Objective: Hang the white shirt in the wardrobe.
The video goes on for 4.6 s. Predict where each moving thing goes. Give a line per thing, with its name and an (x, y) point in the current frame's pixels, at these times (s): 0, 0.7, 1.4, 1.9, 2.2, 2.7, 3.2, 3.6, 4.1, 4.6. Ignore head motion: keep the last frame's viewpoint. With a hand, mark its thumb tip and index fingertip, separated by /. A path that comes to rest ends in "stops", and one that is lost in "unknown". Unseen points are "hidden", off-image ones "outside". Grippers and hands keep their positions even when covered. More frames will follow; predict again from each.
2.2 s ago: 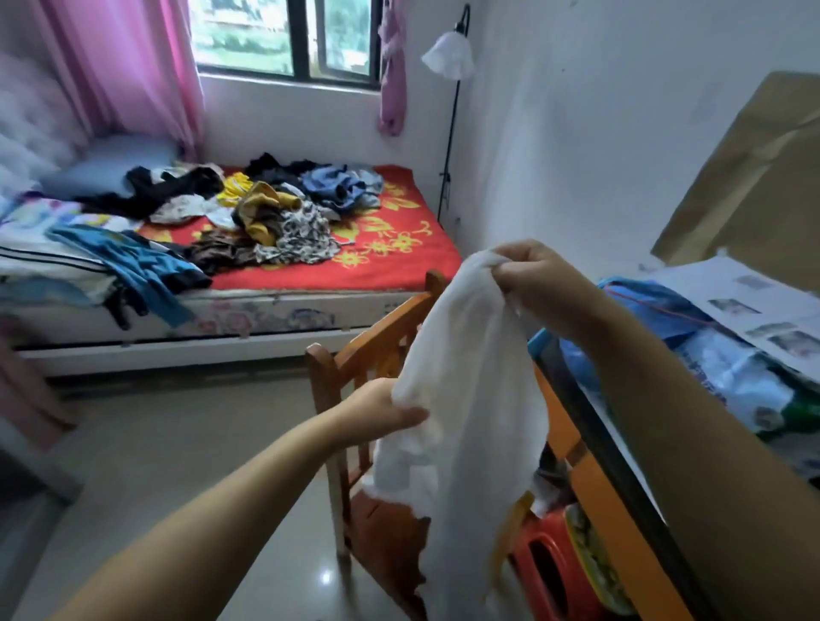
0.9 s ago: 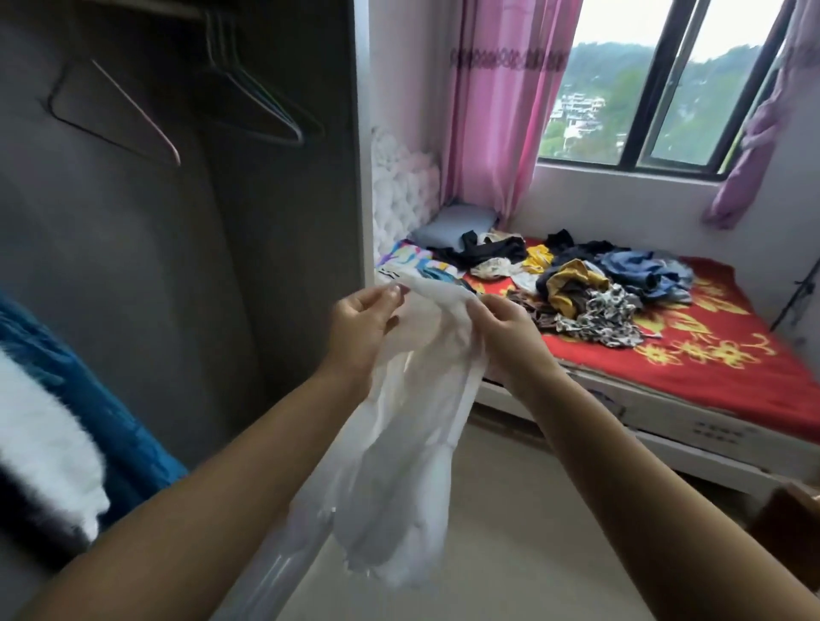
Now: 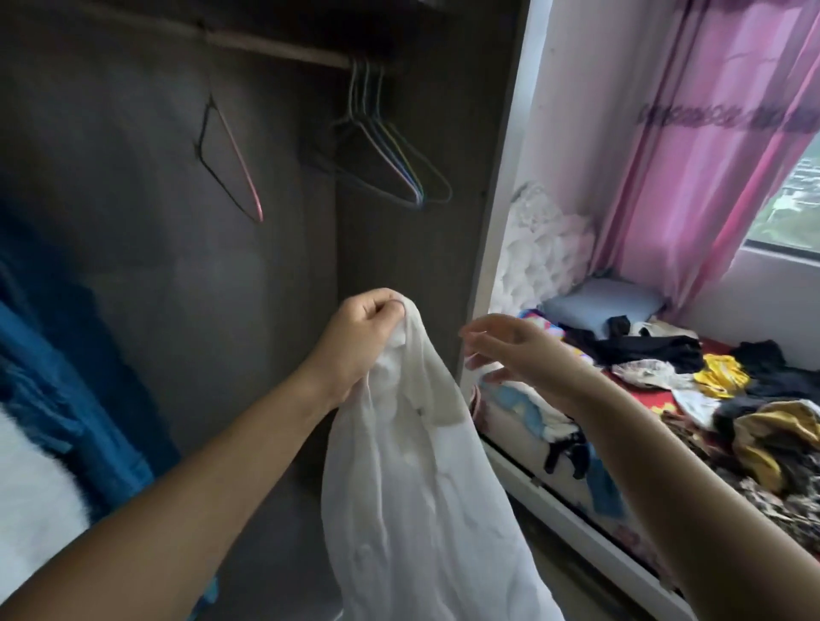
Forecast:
white collared shirt: (416, 480) (274, 348) (275, 365) (309, 354) (317, 361) (330, 357) (310, 376) (298, 349) (310, 341) (244, 336)
left hand: (394, 306)/(410, 321) (275, 225)/(274, 250) (235, 258)/(232, 285) (279, 302)/(268, 323) (258, 281)/(268, 298) (323, 302)/(317, 320) (324, 307)/(346, 298) (295, 284)/(299, 239) (281, 294)/(281, 307) (185, 249)/(192, 254)
right hand: (467, 336)/(458, 337) (338, 259)/(343, 285) (305, 260)/(310, 284) (305, 261)/(310, 283) (316, 257)/(327, 289) (320, 244)/(306, 267) (319, 263)/(313, 272) (281, 250)/(298, 257) (311, 235)/(289, 246) (307, 258)/(302, 260)

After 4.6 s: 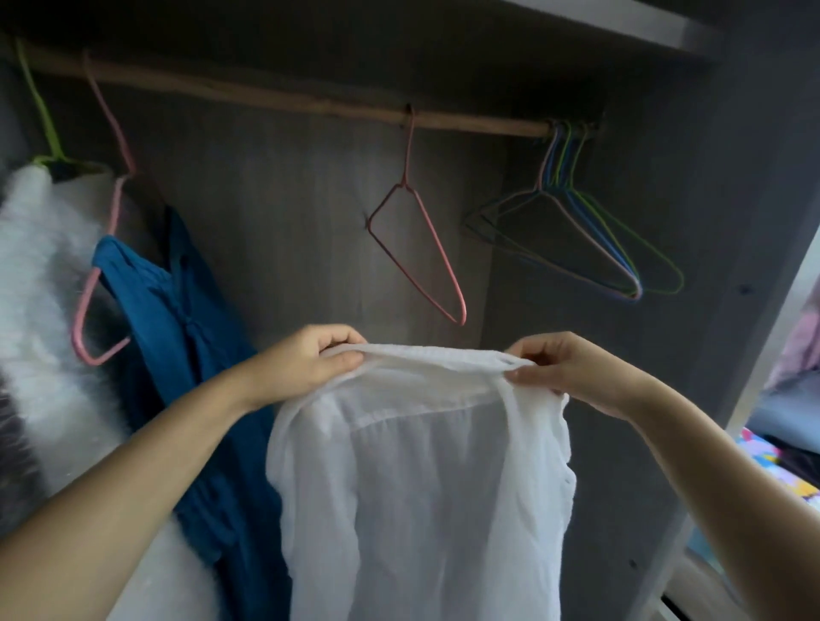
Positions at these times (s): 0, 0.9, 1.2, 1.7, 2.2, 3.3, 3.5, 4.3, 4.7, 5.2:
white collared shirt: (423, 480) (432, 450) (448, 457) (466, 502) (431, 512) (301, 486) (304, 491) (406, 512) (407, 537) (405, 545)
pink wire hanger: (416, 246) (416, 246) (416, 246) (416, 246) (416, 246) (428, 215) (455, 380) (493, 487) (489, 465) (500, 502)
left hand: (370, 358)/(374, 363) (348, 348)/(369, 339) (362, 341)/(405, 375) (401, 397)/(432, 401) (469, 391)/(487, 341) (306, 337)/(299, 357) (311, 327)/(286, 342) (414, 413)/(398, 400) (413, 370)/(400, 383) (436, 422)/(396, 425)
right hand: (505, 375)/(499, 379) (521, 309)/(495, 339) (526, 308)/(495, 303) (472, 377)/(451, 373) (434, 379)/(457, 391) (472, 262)/(461, 271) (467, 343)/(455, 338) (459, 422)/(435, 432) (433, 471)/(424, 465) (471, 481)/(465, 478)

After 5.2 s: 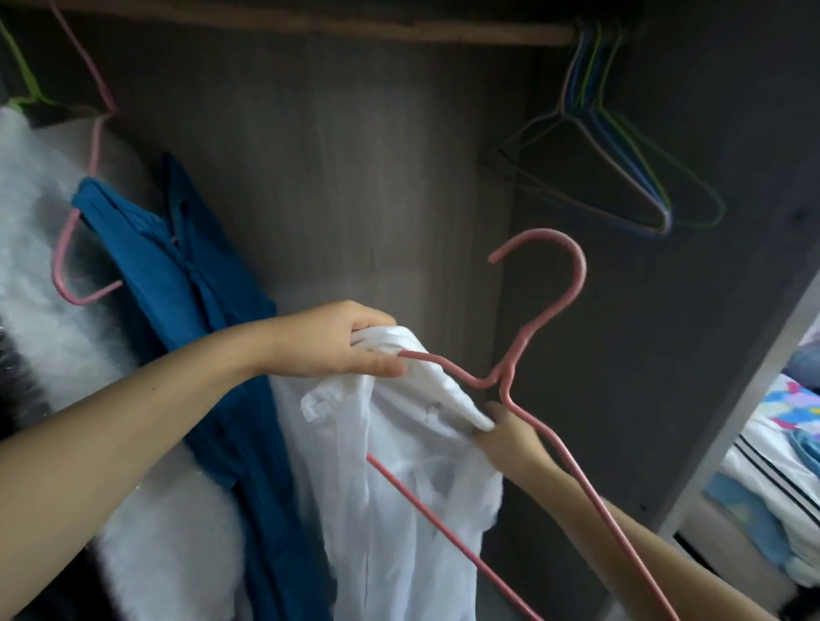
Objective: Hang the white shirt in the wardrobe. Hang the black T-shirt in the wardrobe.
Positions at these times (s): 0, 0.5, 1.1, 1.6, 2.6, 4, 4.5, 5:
white collared shirt: (397, 480) (420, 481) (417, 464) (447, 416) (318, 296) hidden hidden hidden
pink wire hanger: (480, 442) (428, 380) (425, 342) (381, 295) (133, 77) hidden hidden hidden
left hand: (417, 363)/(377, 366) (364, 325)/(328, 353) (361, 316)/(332, 346) (309, 286)/(308, 286) (191, 201)/(163, 169) (589, 595)/(605, 546) outside outside
right hand: (473, 425)/(468, 421) (569, 385)/(573, 397) (490, 377)/(487, 374) (474, 280)/(487, 304) (168, 106)/(171, 114) outside outside outside

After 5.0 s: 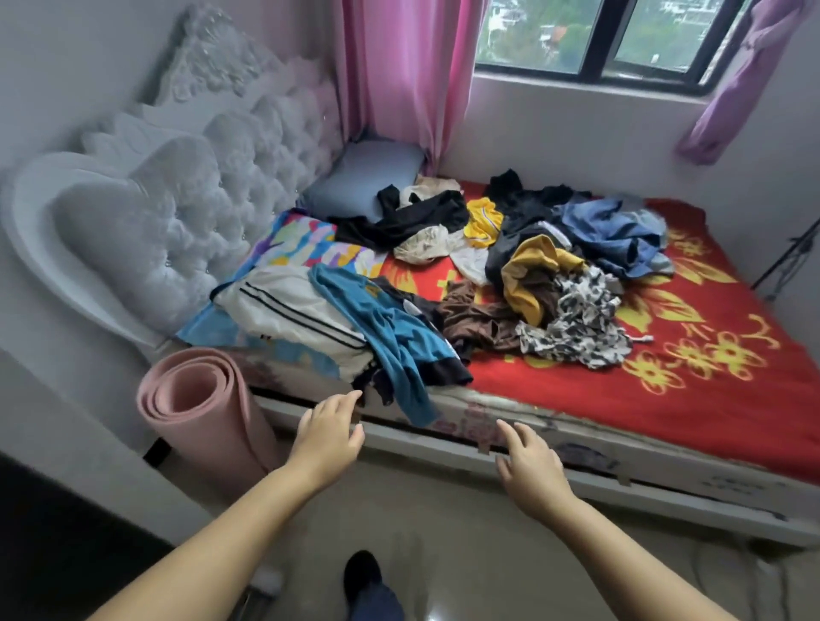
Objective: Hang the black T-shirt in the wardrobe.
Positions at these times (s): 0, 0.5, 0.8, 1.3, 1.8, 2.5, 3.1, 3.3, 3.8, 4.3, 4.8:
black T-shirt with teal sleeve: (391, 335) (391, 335) (391, 335) (391, 335) (387, 318) (410, 255) (378, 277) (327, 354) outside outside hidden
left hand: (360, 418)/(357, 382) (366, 303)/(363, 287) (361, 288)/(357, 279) (340, 277)/(325, 274) (349, 268)/(349, 265) (385, 209)/(400, 201) (311, 202)/(339, 180) (206, 311)/(266, 271) outside unknown
right hand: (497, 452)/(500, 416) (448, 324)/(453, 307) (434, 305)/(434, 296) (367, 305)/(376, 294) (384, 304)/(381, 301) (443, 233)/(436, 236) (397, 246)/(382, 254) (332, 296)/(309, 311) unknown

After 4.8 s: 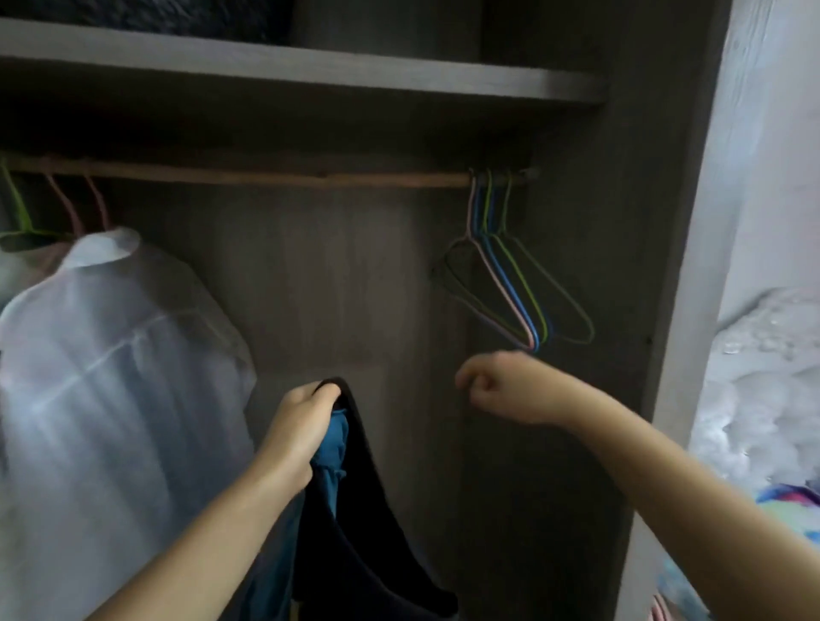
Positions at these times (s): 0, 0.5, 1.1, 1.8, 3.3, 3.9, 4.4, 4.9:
black T-shirt with teal sleeve: (343, 531) (273, 440) (287, 447) (322, 518) (346, 541) (246, 396) (129, 379) (99, 442)
pale pink wire hanger: (484, 284) (470, 278) (454, 244) (402, 321) (334, 393) (207, 253) (125, 227) (102, 244)
left hand: (335, 387)/(341, 402) (294, 331)/(296, 336) (293, 340)/(292, 347) (354, 362)/(356, 374) (298, 378)/(305, 374) (246, 304)/(237, 292) (114, 294)/(124, 260) (155, 304)/(174, 262)
right hand: (477, 391)/(460, 384) (491, 263)/(485, 238) (473, 224)/(476, 241) (467, 317)/(424, 341) (334, 387)/(322, 397) (217, 262)/(223, 250) (134, 243)/(157, 235) (197, 274)/(224, 245)

